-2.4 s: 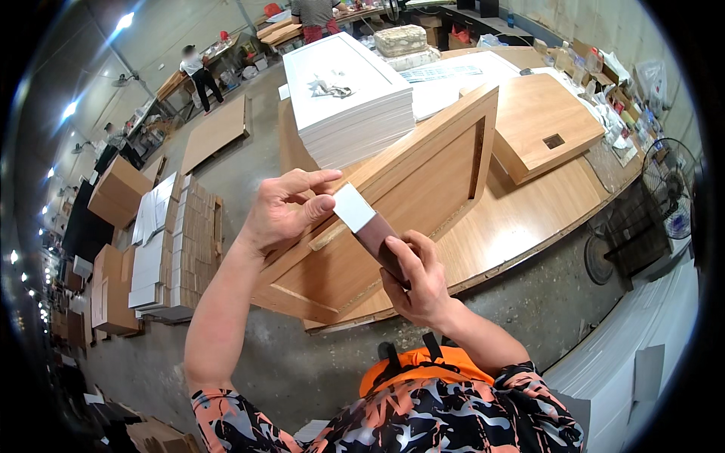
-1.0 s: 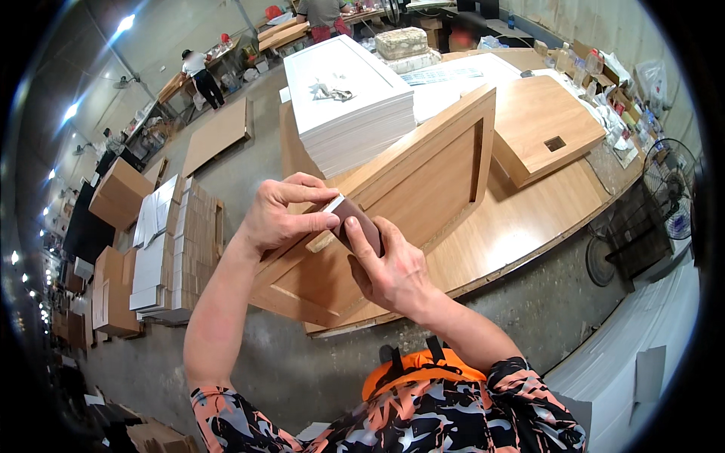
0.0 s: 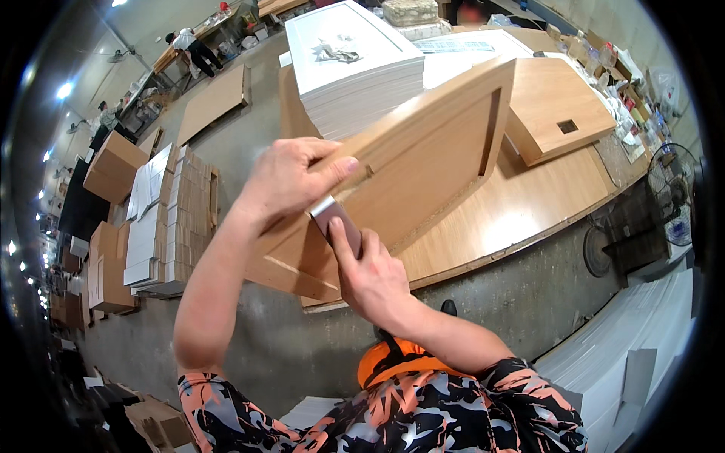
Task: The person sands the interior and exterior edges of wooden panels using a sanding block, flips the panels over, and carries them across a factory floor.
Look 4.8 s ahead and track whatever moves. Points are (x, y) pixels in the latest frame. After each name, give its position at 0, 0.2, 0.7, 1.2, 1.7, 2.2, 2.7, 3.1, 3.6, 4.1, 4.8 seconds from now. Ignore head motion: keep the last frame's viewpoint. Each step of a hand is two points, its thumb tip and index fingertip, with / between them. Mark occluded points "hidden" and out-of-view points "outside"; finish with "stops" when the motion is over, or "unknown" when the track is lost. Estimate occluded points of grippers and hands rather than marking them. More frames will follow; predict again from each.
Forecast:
wooden panel with rectangular cutout: (391, 193) (386, 182) (393, 193) (393, 185) (399, 188) (383, 204) (402, 202) (387, 196) (389, 193) (388, 194) (410, 190)
sanding block wrapped in brown sandpaper: (342, 232) (343, 226) (342, 235) (350, 234) (377, 204) (350, 241) (382, 213) (375, 263) (360, 248) (368, 256) (357, 231)
left hand: (351, 162)/(339, 150) (344, 161)/(336, 156) (351, 176)/(343, 164) (357, 173)/(345, 164) (363, 176)/(352, 164) (367, 174)/(353, 162) (377, 173)/(354, 175) (332, 149)/(314, 159) (328, 146)/(313, 151) (333, 180)/(327, 138) (341, 238)/(346, 196)
right hand: (348, 269)/(339, 219) (351, 267)/(345, 214) (347, 265)/(335, 213) (357, 260)/(350, 208) (364, 246)/(363, 187) (351, 271)/(351, 222) (368, 253)/(377, 199) (372, 285)/(378, 239) (357, 262)/(352, 209) (379, 267)/(342, 224) (348, 272)/(368, 203)

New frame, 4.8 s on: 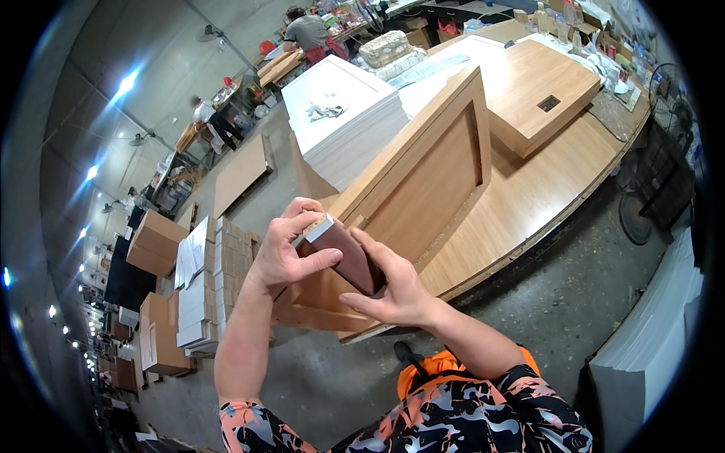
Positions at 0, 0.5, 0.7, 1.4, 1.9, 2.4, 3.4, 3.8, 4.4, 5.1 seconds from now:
wooden panel with rectangular cutout: (387, 213) (387, 205) (387, 207) (385, 211) (378, 212) (375, 225) (386, 222) (389, 222) (384, 229) (381, 223)
sanding block wrapped in brown sandpaper: (349, 256) (353, 243) (347, 244) (347, 256) (362, 245) (370, 241) (382, 242) (385, 249) (382, 257) (360, 265)
left hand: (337, 264)/(336, 229) (339, 267)/(337, 214) (334, 266)/(330, 224) (329, 265)/(326, 226) (333, 249)/(347, 216) (354, 225)/(359, 209) (361, 219)/(365, 211) (365, 232)/(370, 218) (361, 242)/(366, 226) (334, 253)/(348, 241)
right hand: (349, 291)/(352, 231) (362, 270)/(367, 228) (357, 272)/(365, 231) (365, 271)/(358, 252) (367, 279)/(371, 244) (378, 264)/(377, 244) (404, 251)/(389, 246) (399, 259)/(391, 258) (393, 266)/(384, 238) (381, 283)/(366, 249)

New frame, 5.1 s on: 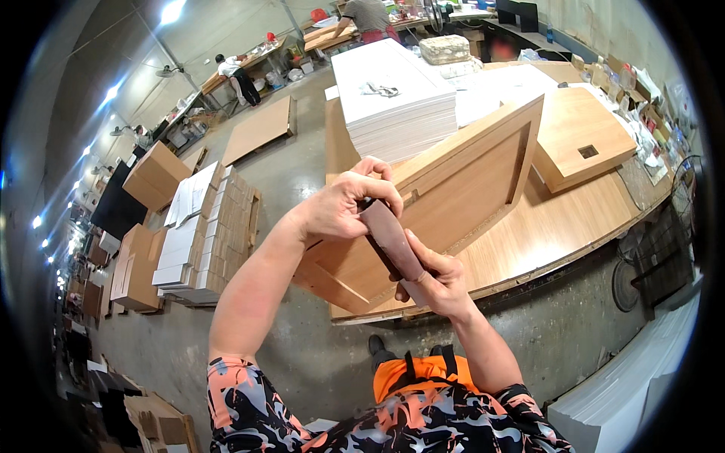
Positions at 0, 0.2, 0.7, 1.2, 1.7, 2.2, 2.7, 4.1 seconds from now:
sanding block wrapped in brown sandpaper: (393, 247) (386, 248) (397, 255) (396, 264) (388, 258) (389, 246) (388, 246) (369, 250)
left hand: (370, 228)/(391, 220) (371, 233)/(383, 219) (374, 260)/(390, 230) (374, 262)/(387, 242) (377, 258)/(383, 238) (379, 240)/(376, 214) (383, 221)/(386, 191) (387, 200)/(390, 172)
right hand: (407, 271)/(401, 233) (406, 273)/(399, 236) (414, 270)/(401, 237) (412, 274)/(401, 244) (396, 284)/(401, 252) (395, 280)/(399, 248) (383, 291)/(379, 250) (344, 286)/(364, 236)

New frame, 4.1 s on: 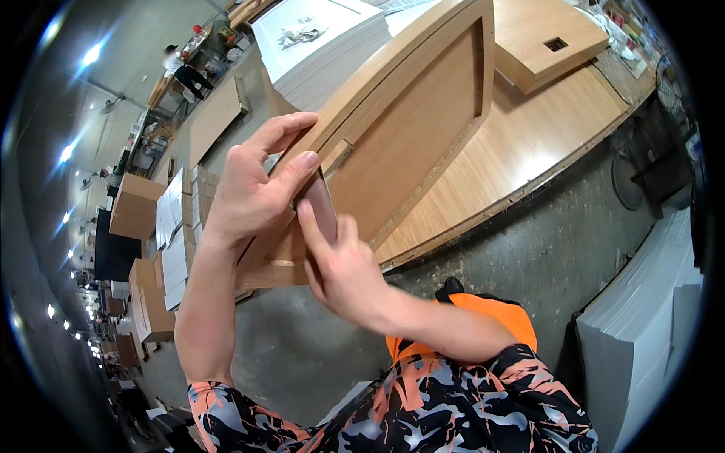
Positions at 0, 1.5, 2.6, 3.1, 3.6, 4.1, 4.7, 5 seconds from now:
sanding block wrapped in brown sandpaper: (322, 213) (338, 213) (313, 208) (318, 222) (319, 194) (344, 215) (326, 189) (348, 173)
left hand: (313, 156)/(310, 121) (296, 139)/(291, 115) (298, 139)/(292, 121) (298, 145)/(292, 126) (306, 144)/(300, 125) (315, 150)/(306, 123) (324, 156)/(312, 124) (322, 153)/(313, 123)
right hand: (309, 260)/(308, 201) (351, 260)/(333, 215) (315, 249)/(297, 198) (322, 262)/(308, 215) (319, 236)/(301, 184) (348, 262)/(337, 219) (326, 235)/(301, 186) (351, 223)/(340, 184)

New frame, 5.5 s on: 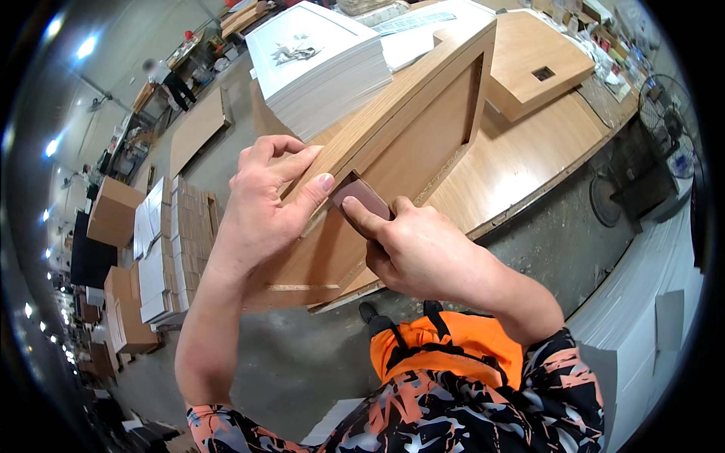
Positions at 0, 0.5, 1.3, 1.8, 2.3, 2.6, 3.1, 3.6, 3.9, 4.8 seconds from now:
wooden panel with rectangular cutout: (377, 172) (387, 162) (361, 167) (377, 150) (373, 159) (373, 159) (378, 158) (380, 158) stops
sanding block wrapped in brown sandpaper: (367, 206) (350, 179) (363, 189) (348, 181) (368, 202) (363, 194) (356, 191) (357, 189) (355, 180) (370, 198)
left hand: (325, 179)/(316, 149) (326, 178)/(317, 147) (332, 160)/(321, 136) (323, 169)/(312, 142) (323, 178)/(312, 150) (324, 173)/(312, 146) (331, 171)/(318, 143) (327, 174)/(317, 148) (335, 174)/(324, 148) (330, 179)/(317, 149)
right hand: (372, 247)/(364, 212) (346, 223)/(345, 196) (384, 217)/(357, 183) (366, 210)/(330, 174) (382, 230)/(358, 197) (382, 230)/(358, 192) (368, 217)/(346, 177) (373, 222)/(347, 181) (366, 213)/(343, 177) (383, 233)/(353, 185)

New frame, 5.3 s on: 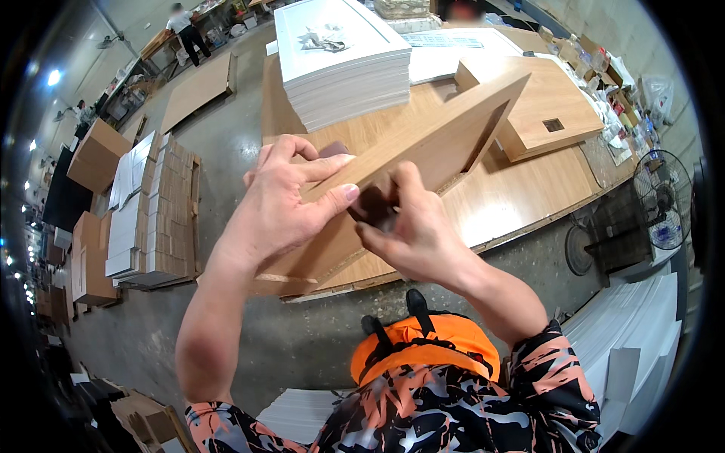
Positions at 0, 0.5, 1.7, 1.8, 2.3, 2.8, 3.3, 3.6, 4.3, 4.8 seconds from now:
wooden panel with rectangular cutout: (383, 179) (382, 179) (380, 179) (385, 177) (380, 176) (385, 174) (395, 186) (392, 208) (412, 261) (388, 260)
sanding block wrapped in brown sandpaper: (369, 203) (382, 209) (377, 214) (377, 209) (475, 227) (500, 200) stops
left hand: (346, 195)/(337, 161) (345, 188)/(339, 154) (338, 183)/(330, 152) (336, 182)/(328, 150) (325, 166)/(321, 137) (321, 165)/(300, 127) (318, 215)/(287, 154) (201, 329)/(227, 322) (271, 340)/(267, 315) (286, 333)/(281, 311)
right hand: (370, 224)/(393, 194) (370, 224)/(400, 194) (374, 229)/(404, 199) (369, 221)/(398, 190) (470, 244)/(489, 227) (483, 203)/(505, 184) (451, 97)/(501, 110) (464, 123)/(497, 117) (500, 256)/(513, 222) (461, 293)/(462, 275)

